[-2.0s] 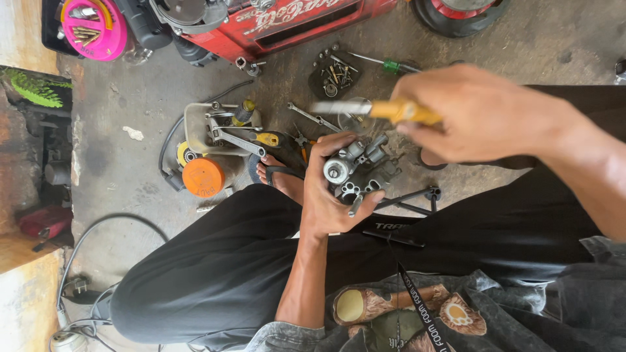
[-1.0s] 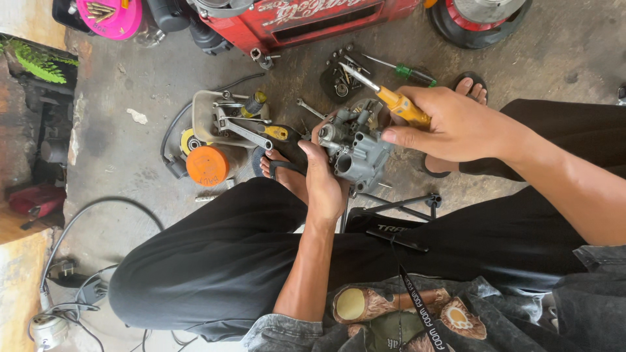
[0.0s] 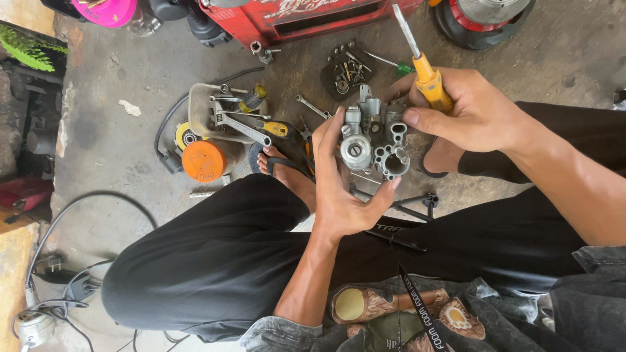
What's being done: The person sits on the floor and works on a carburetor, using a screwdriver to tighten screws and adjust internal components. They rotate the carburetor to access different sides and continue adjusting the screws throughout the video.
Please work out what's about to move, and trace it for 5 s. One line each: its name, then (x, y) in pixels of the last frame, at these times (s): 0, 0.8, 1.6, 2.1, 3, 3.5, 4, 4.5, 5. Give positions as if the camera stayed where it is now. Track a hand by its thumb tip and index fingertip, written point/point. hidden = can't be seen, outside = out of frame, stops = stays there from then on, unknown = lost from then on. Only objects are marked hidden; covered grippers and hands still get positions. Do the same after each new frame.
grey metal carburetor: (373, 142) (378, 146) (377, 140) (369, 147) (387, 139) (392, 143) (393, 144) (391, 144) (384, 142)
yellow-handled screwdriver: (425, 73) (436, 66) (416, 64) (401, 84) (463, 58) (440, 61) (442, 60) (440, 62) (432, 69)
left hand: (396, 179)/(340, 111) (396, 184)/(344, 122) (404, 173)/(342, 109) (388, 157)/(335, 119) (399, 181)/(326, 101) (420, 175)/(352, 110) (420, 178)/(354, 112) (417, 176)/(355, 112) (390, 165)/(355, 123)
right hand: (405, 114)/(435, 120) (412, 114)/(432, 117) (400, 108)/(417, 110) (392, 119)/(405, 120) (429, 125)/(442, 113) (432, 114)/(429, 109) (432, 115)/(429, 108) (431, 113)/(426, 109) (416, 114)/(418, 111)

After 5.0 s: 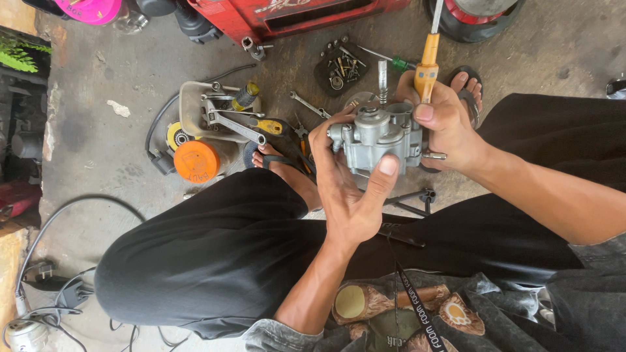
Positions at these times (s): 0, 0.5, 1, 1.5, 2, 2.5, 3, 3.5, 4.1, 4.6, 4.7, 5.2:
grey metal carburetor: (380, 138) (375, 137) (369, 136) (366, 137) (359, 145) (356, 146) (357, 148) (356, 146) (366, 122) stops
yellow-handled screwdriver: (428, 62) (426, 62) (427, 61) (429, 61) (419, 77) (412, 84) (408, 88) (406, 87) (415, 66) (403, 75) (402, 77) (390, 82)
left hand: (388, 162)/(351, 119) (373, 149)/(347, 115) (352, 139)/(342, 109) (332, 135)/(337, 104) (314, 139)/(340, 112) (311, 139)/(334, 111) (313, 140)/(339, 108) (312, 138)/(340, 109) (342, 140)/(331, 108) (366, 131)/(338, 134) (360, 132)/(336, 131) (365, 151)/(323, 103)
right hand: (413, 109)/(414, 106) (410, 112)/(408, 110) (406, 108)/(409, 107) (399, 114)/(408, 114) (386, 126)/(408, 126) (380, 133)/(411, 133) (377, 135)/(412, 135) (375, 134)/(408, 134) (395, 81)/(387, 105) (387, 89)/(363, 120) (388, 90)/(360, 118) (387, 114)/(373, 129)

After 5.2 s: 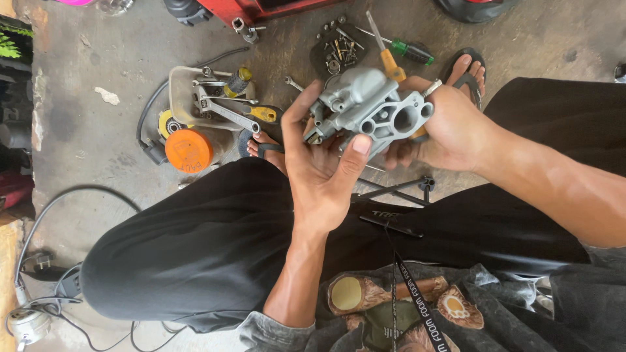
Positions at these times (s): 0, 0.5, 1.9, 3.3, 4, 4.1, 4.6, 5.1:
grey metal carburetor: (368, 110) (341, 115) (282, 113) (266, 129) stops
yellow-handled screwdriver: (390, 65) (388, 77) (426, 95) (432, 93) (437, 95) stops
left hand: (362, 141)/(317, 88) (332, 131)/(311, 80) (260, 117)/(258, 84) (243, 141)/(235, 95) (238, 143)/(237, 96) (242, 142)/(240, 95) (235, 142)/(235, 102) (240, 146)/(236, 101)
right hand: (387, 100)/(372, 116) (376, 98)/(381, 127) (442, 85)/(443, 72) (445, 93)/(438, 72) (461, 86)/(451, 72) (461, 79)/(451, 75) (455, 105)/(450, 76) (456, 109)/(449, 77)

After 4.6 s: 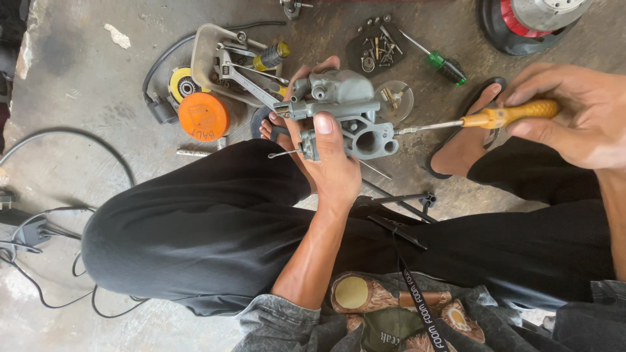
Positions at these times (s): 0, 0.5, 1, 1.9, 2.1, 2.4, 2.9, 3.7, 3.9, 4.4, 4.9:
left hand: (322, 117)/(312, 74) (328, 122)/(314, 72) (331, 126)/(309, 74) (324, 120)/(308, 71) (328, 121)/(310, 73) (332, 124)/(313, 75) stops
right hand: (513, 128)/(516, 99) (513, 133)/(517, 100) (531, 94)/(505, 102) (513, 130)/(516, 100) (521, 114)/(509, 96) (524, 107)/(499, 102) (520, 105)/(499, 104) (514, 118)/(499, 101) (516, 111)/(496, 104) (512, 122)/(507, 102) (517, 112)/(500, 102)

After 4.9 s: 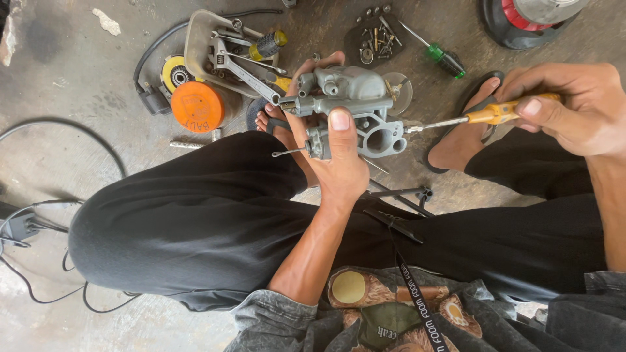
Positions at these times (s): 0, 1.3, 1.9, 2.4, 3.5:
grey metal carburetor: (351, 110) (354, 108) (362, 98) (368, 100) (372, 106)
yellow-handled screwdriver: (494, 114) (489, 112) (517, 106) (513, 104) (509, 105)
left hand: (337, 115)/(314, 64) (343, 106)/(312, 71) (338, 93)/(322, 81) (352, 102)/(320, 73) (362, 118)/(332, 63)
right hand: (521, 105)/(504, 95) (505, 105)/(486, 106) (538, 109)/(524, 86) (527, 111)/(506, 88) (525, 107)/(509, 86)

